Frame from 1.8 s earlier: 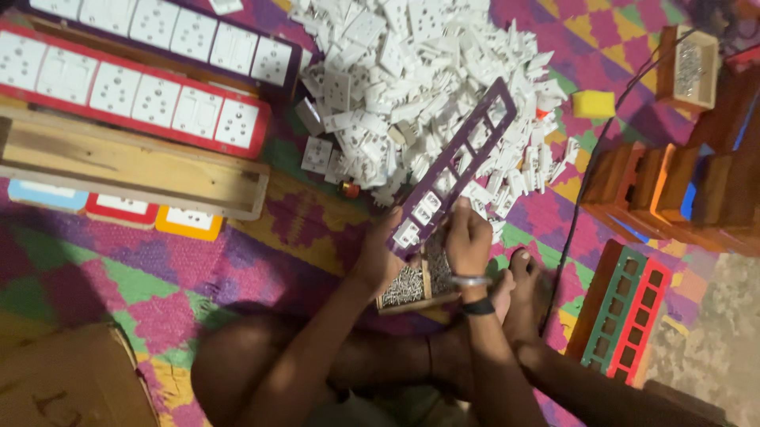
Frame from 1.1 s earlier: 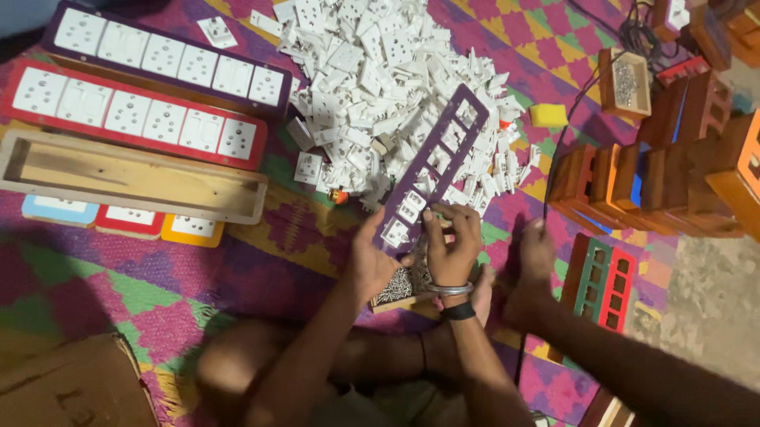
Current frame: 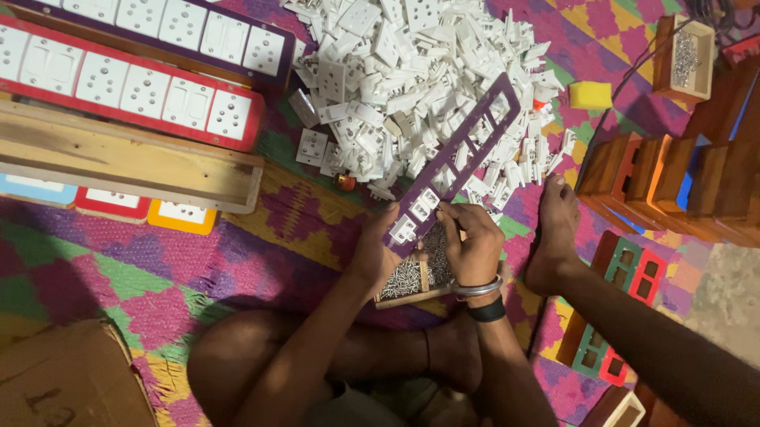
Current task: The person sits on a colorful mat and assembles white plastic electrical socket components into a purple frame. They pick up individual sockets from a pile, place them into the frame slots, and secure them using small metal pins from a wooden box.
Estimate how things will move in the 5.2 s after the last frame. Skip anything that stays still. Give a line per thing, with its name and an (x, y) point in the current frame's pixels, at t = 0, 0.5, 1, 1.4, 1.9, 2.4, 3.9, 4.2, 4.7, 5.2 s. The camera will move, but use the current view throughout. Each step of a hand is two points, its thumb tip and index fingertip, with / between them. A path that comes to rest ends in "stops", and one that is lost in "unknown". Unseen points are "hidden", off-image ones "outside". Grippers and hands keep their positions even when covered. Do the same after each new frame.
purple slotted switchboard frame: (452, 165) (445, 161) (445, 166) (437, 160) (446, 154) (455, 158) (444, 163) (444, 164) (444, 167) (420, 156)
left hand: (394, 198)/(421, 201) (390, 199)/(421, 195) (386, 205)/(410, 197) (383, 224)/(406, 208) (390, 225)/(412, 215) (406, 228)/(423, 214) (395, 220)/(417, 212) (398, 224)/(420, 215) (394, 223)/(416, 212) (369, 210)/(391, 196)
right hand: (442, 214)/(445, 205) (444, 211)/(450, 203) (438, 216)/(443, 207) (437, 215)/(442, 206) (438, 212)/(441, 202) (438, 213)/(444, 207) (437, 212)/(442, 205) (437, 209)/(442, 204) (446, 196)/(440, 220) (437, 229)/(432, 195)

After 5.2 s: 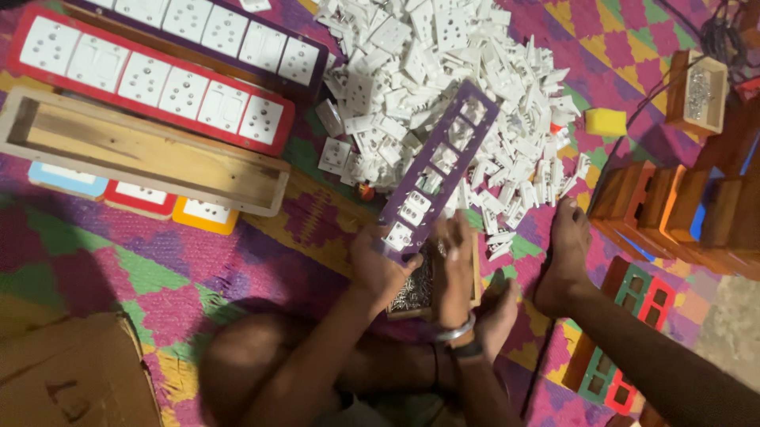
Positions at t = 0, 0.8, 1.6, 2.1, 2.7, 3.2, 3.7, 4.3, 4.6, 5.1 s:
purple slotted switchboard frame: (438, 171) (442, 159) (457, 166) (460, 175) (454, 161) (457, 164) (452, 167) (453, 166) (448, 167) (445, 171)
left hand: (385, 221)/(407, 209) (385, 217)/(405, 203) (394, 222)/(418, 208) (400, 226)/(430, 213) (400, 225)/(417, 215) (405, 225)/(429, 215) (406, 227)/(422, 214) (404, 223)/(425, 213) (404, 219)/(423, 209) (405, 221)/(418, 207)
right hand: (452, 244)/(446, 210) (443, 273)/(442, 255) (458, 227)/(459, 222) (465, 199)/(465, 196) (447, 229)/(444, 224) (440, 227)/(436, 223) (436, 228)/(441, 226) (437, 220)/(432, 221) (434, 216)/(431, 216) (436, 215)/(436, 232)

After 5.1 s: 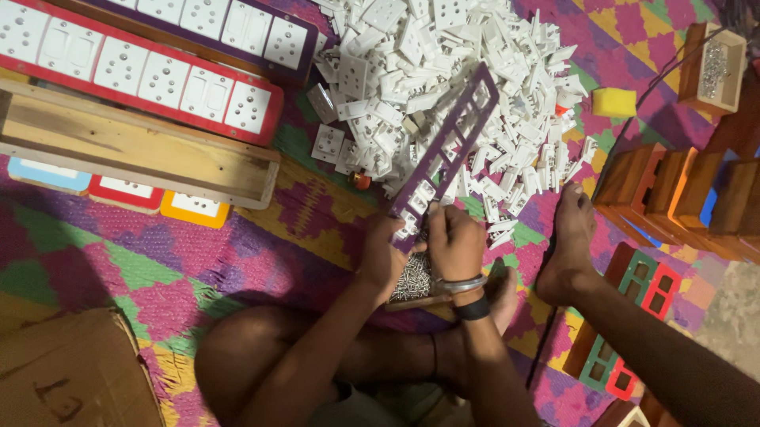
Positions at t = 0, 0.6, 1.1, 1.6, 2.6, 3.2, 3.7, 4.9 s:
purple slotted switchboard frame: (444, 157) (448, 154) (456, 156) (453, 157) (433, 148) (448, 147) (465, 159) (468, 159)
left hand: (403, 210)/(416, 195) (406, 212)/(418, 198) (411, 218)/(425, 198) (406, 214)/(421, 197) (389, 194)/(417, 176) (403, 195)/(424, 174) (420, 208)/(440, 194) (425, 228)/(437, 182)
right hand: (435, 203)/(436, 220) (432, 216)/(436, 209) (438, 206)/(439, 223) (436, 202)/(441, 214) (431, 237)/(423, 209) (438, 258)/(433, 241) (464, 218)/(465, 210) (454, 186)/(457, 190)

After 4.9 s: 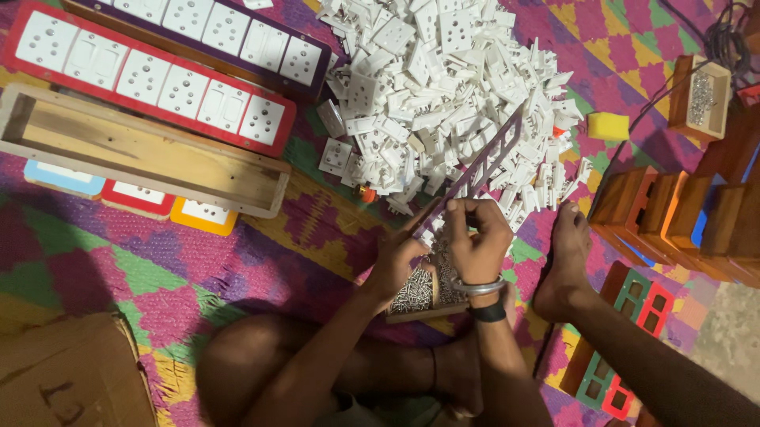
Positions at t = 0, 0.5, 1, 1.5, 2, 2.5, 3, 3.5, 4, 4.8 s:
left hand: (427, 241)/(439, 197) (427, 244)/(445, 200) (422, 230)/(428, 196) (424, 228)/(430, 200) (430, 232)/(437, 210) (430, 236)/(438, 215) (430, 238)/(437, 217) (430, 237)/(432, 214) stops
right hand: (456, 201)/(458, 205) (463, 197)/(470, 200) (457, 270)/(459, 266) (445, 285)/(441, 279) (459, 235)/(460, 226) (448, 225)/(450, 216) (447, 222)/(453, 222) (440, 226)/(448, 221) (445, 219)/(453, 221) (439, 224)/(447, 219)

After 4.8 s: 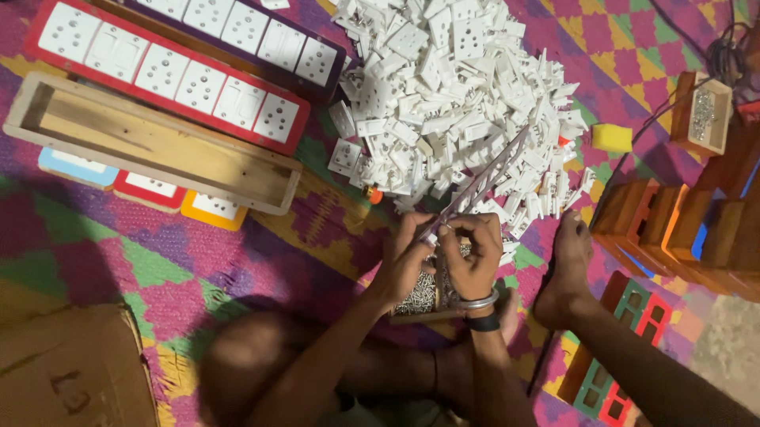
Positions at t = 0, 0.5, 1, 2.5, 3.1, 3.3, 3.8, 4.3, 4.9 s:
purple slotted switchboard frame: (475, 185) (476, 186) (476, 186) (473, 188) (455, 189) (452, 190) (465, 192) (473, 189) (477, 189)
left hand: (430, 241)/(435, 218) (433, 239)/(434, 218) (434, 239)/(434, 218) (432, 240)/(434, 216) (411, 236)/(419, 205) (410, 229)/(416, 202) (426, 236)/(431, 204) (431, 241)/(437, 213) (435, 240)/(441, 214)
right hand: (444, 228)/(452, 223) (444, 229)/(451, 226) (445, 230)/(452, 225) (443, 232)/(449, 226) (425, 226)/(430, 222) (423, 226)/(430, 222) (435, 229)/(441, 225) (445, 228)/(449, 225) (449, 220)/(466, 218)

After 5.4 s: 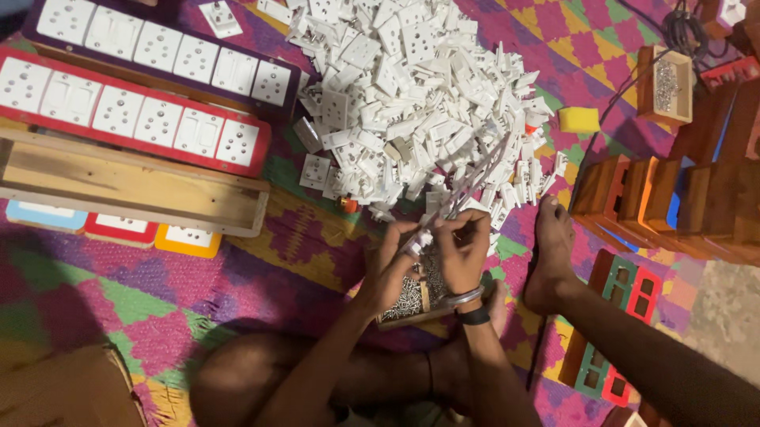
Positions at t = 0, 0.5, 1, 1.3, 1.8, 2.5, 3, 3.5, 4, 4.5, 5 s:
purple slotted switchboard frame: (458, 195) (456, 196) (404, 153) (370, 126) (339, 102) (372, 119) (415, 180) (419, 183) (416, 188) (417, 194) (420, 200)
left hand: (422, 247)/(426, 220) (413, 252)/(387, 186) (380, 217)/(343, 154) (364, 201)/(311, 140) (354, 187)/(289, 134) (364, 195)/(304, 133) (380, 224)/(364, 161) (381, 234)/(369, 171) (381, 234)/(371, 173) (384, 241)/(377, 175) (386, 242)/(383, 179)
right hand: (448, 212)/(457, 211) (432, 222)/(423, 227) (463, 178)/(461, 162) (428, 145)/(457, 103) (381, 181)/(382, 140) (364, 159)/(377, 128) (415, 197)/(420, 180) (402, 242)/(412, 230) (395, 286)/(401, 281) (423, 222)/(418, 211) (420, 219)/(418, 212)

